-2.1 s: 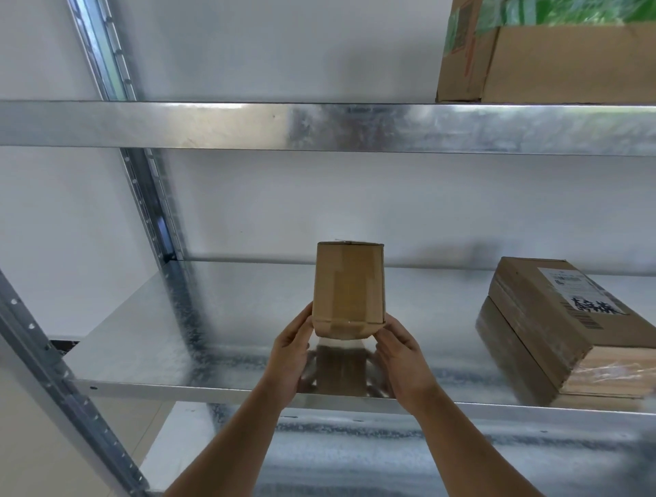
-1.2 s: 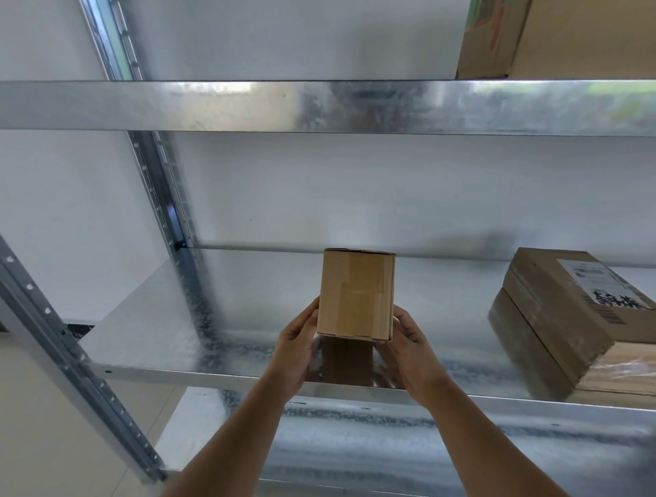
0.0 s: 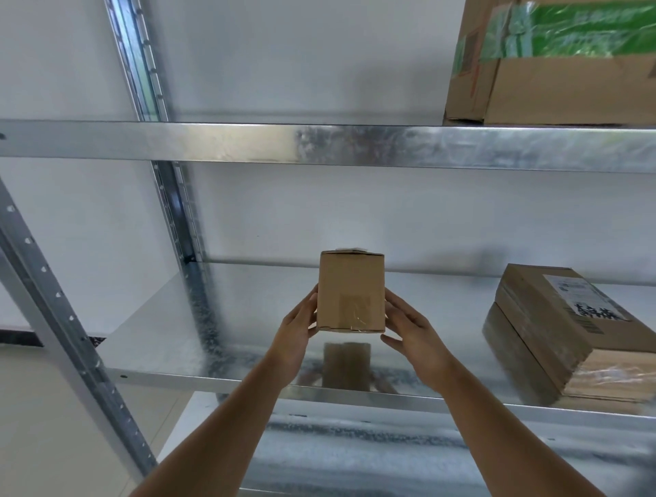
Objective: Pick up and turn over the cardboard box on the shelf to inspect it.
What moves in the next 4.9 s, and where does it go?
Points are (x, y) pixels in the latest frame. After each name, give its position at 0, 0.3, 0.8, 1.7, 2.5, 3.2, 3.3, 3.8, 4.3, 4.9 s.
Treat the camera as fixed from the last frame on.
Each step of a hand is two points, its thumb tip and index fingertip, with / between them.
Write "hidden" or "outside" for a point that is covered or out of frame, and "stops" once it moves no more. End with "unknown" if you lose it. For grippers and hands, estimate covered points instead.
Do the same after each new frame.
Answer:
small cardboard box with numbered label: (351, 291) (349, 300) (350, 300) (356, 305) (356, 326) stops
left hand: (314, 298)/(328, 287) (313, 308)/(323, 293) (315, 310)/(325, 293) (299, 287)/(327, 302) (336, 297)/(334, 319) (342, 308)/(331, 319) (343, 308)/(331, 320) (342, 310)/(331, 320) (340, 315)/(333, 319) (340, 308)/(335, 319)
right hand: (385, 301)/(376, 285) (384, 312)/(373, 295) (383, 311)/(373, 294) (385, 295)/(376, 282) (376, 312)/(376, 323) (371, 314)/(377, 324) (370, 314)/(376, 323) (371, 316)/(377, 322) (373, 319)/(377, 323) (376, 294)/(377, 323)

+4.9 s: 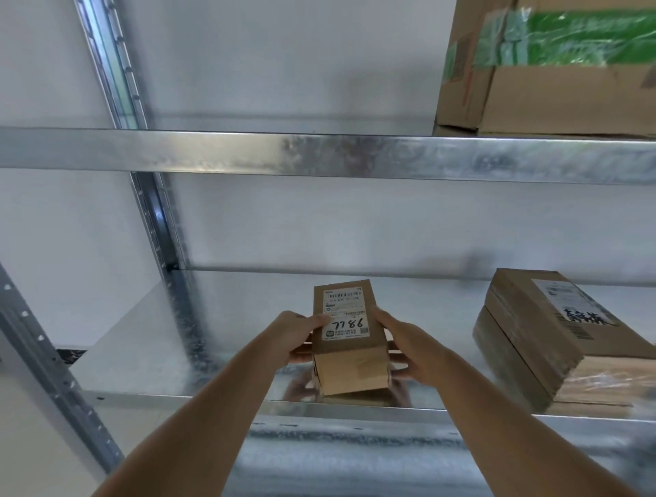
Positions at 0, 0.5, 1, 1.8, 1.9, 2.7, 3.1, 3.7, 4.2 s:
small cardboard box with numbered label: (350, 337) (350, 338) (348, 342) (346, 343) (347, 343) (343, 342) (352, 339) (346, 349) (346, 350)
left hand: (331, 319)/(326, 330) (321, 323)/(327, 316) (338, 316)/(326, 335) (336, 321)/(324, 336) (336, 321)/(324, 336) (329, 313)/(319, 332) (313, 328)/(313, 310) (337, 322)/(316, 340) (336, 324)/(314, 339)
right hand: (367, 305)/(369, 333) (364, 318)/(373, 324) (366, 323)/(369, 327) (358, 323)/(368, 333) (359, 324)/(368, 333) (365, 307)/(366, 330) (368, 310)/(391, 314) (359, 328)/(374, 340) (358, 332)/(372, 339)

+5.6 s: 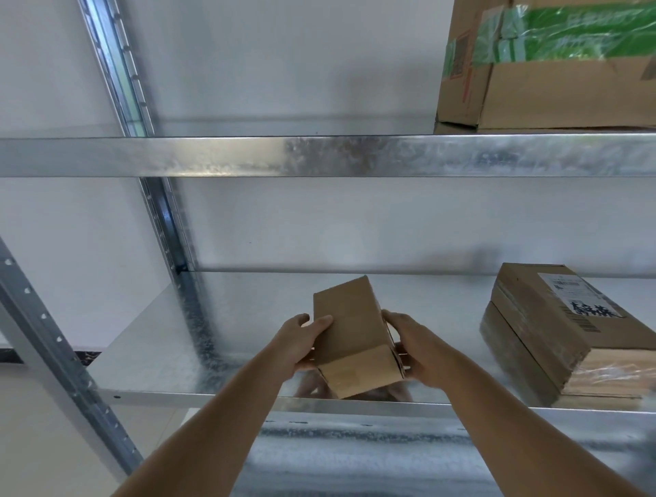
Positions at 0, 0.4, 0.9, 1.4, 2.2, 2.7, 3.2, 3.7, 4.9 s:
left hand: (330, 316)/(319, 319) (329, 311)/(334, 331) (344, 314)/(329, 331) (344, 317)/(331, 331) (339, 309)/(335, 328) (314, 301)/(328, 320) (312, 296)/(322, 321) (336, 294)/(331, 316) (347, 302)/(338, 320)
right hand: (382, 312)/(376, 325) (369, 313)/(375, 322) (366, 317)/(377, 332) (368, 321)/(377, 333) (368, 312)/(371, 323) (381, 290)/(369, 314) (386, 294)/(371, 314) (391, 281)/(384, 314) (369, 301)/(374, 310)

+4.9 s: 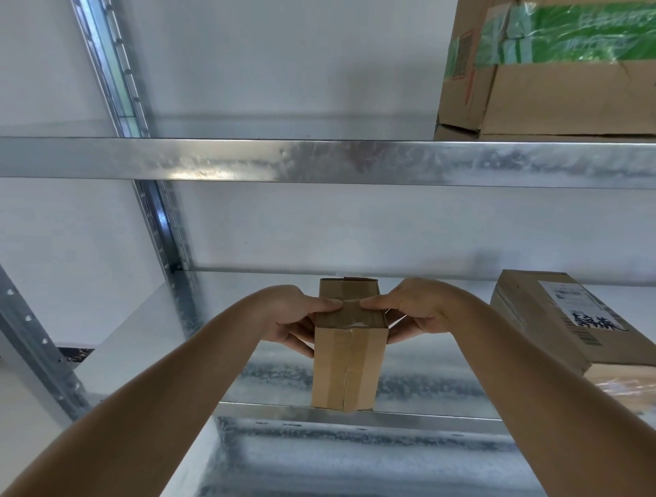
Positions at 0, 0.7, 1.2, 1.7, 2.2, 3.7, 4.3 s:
small cardboard box with numbered label: (348, 342) (348, 343) (348, 343) (345, 312) (343, 315) (338, 339) (339, 340)
left hand: (341, 309)/(332, 327) (330, 293)/(327, 324) (299, 348)/(318, 363) (298, 311)/(323, 331) (319, 279)/(328, 297) (330, 301)/(315, 319) (301, 284)/(314, 329)
right hand: (364, 309)/(369, 318) (364, 295)/(373, 322) (387, 349)/(370, 362) (389, 315)/(370, 328) (369, 286)/(363, 310) (349, 302)/(364, 323) (377, 299)/(370, 328)

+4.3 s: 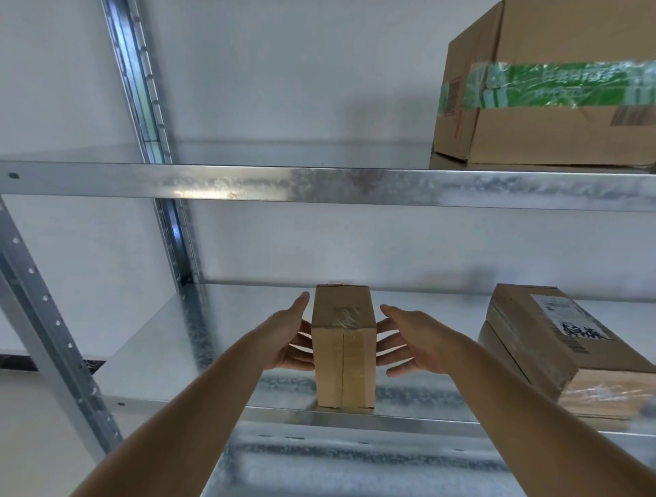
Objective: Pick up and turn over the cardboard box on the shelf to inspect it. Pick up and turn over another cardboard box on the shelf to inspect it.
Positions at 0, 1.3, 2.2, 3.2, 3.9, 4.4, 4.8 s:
small cardboard box with numbered label: (344, 345) (351, 352) (345, 337) (343, 338) (318, 334) stops
left hand: (309, 294)/(321, 337) (307, 372)/(325, 362) (309, 333)/(337, 336) (308, 338)/(334, 341) (407, 310)/(390, 284) (546, 320)/(512, 299) (523, 330)/(513, 343)
right hand: (380, 308)/(373, 336) (362, 374)/(354, 335) (382, 334)/(354, 335) (381, 345)/(351, 354) (526, 324)/(516, 314) (647, 320)/(621, 308) (623, 327)/(597, 341)

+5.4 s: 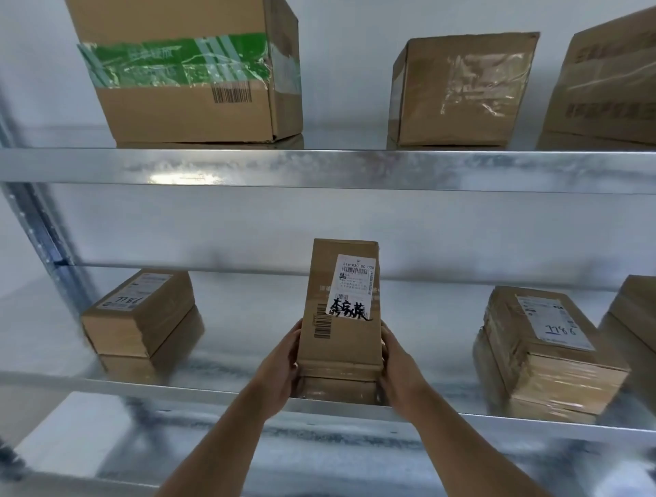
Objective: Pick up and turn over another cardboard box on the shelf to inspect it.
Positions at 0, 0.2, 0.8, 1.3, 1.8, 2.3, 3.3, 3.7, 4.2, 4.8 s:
left hand: (302, 330)/(325, 327) (295, 341)/(313, 325) (292, 353)/(312, 336) (286, 338)/(310, 334) (303, 342)/(314, 328) (301, 346)/(309, 328) (297, 340)/(319, 334) (305, 341)/(314, 334) (290, 347)/(297, 336) (283, 344)/(302, 335)
right hand: (379, 325)/(354, 327) (388, 343)/(361, 336) (388, 341)/(365, 338) (387, 344)/(364, 341) (388, 339)/(365, 330) (376, 344)/(354, 337) (371, 346)/(356, 333) (362, 343)/(358, 336) (379, 347)/(365, 337) (377, 347)/(363, 332)

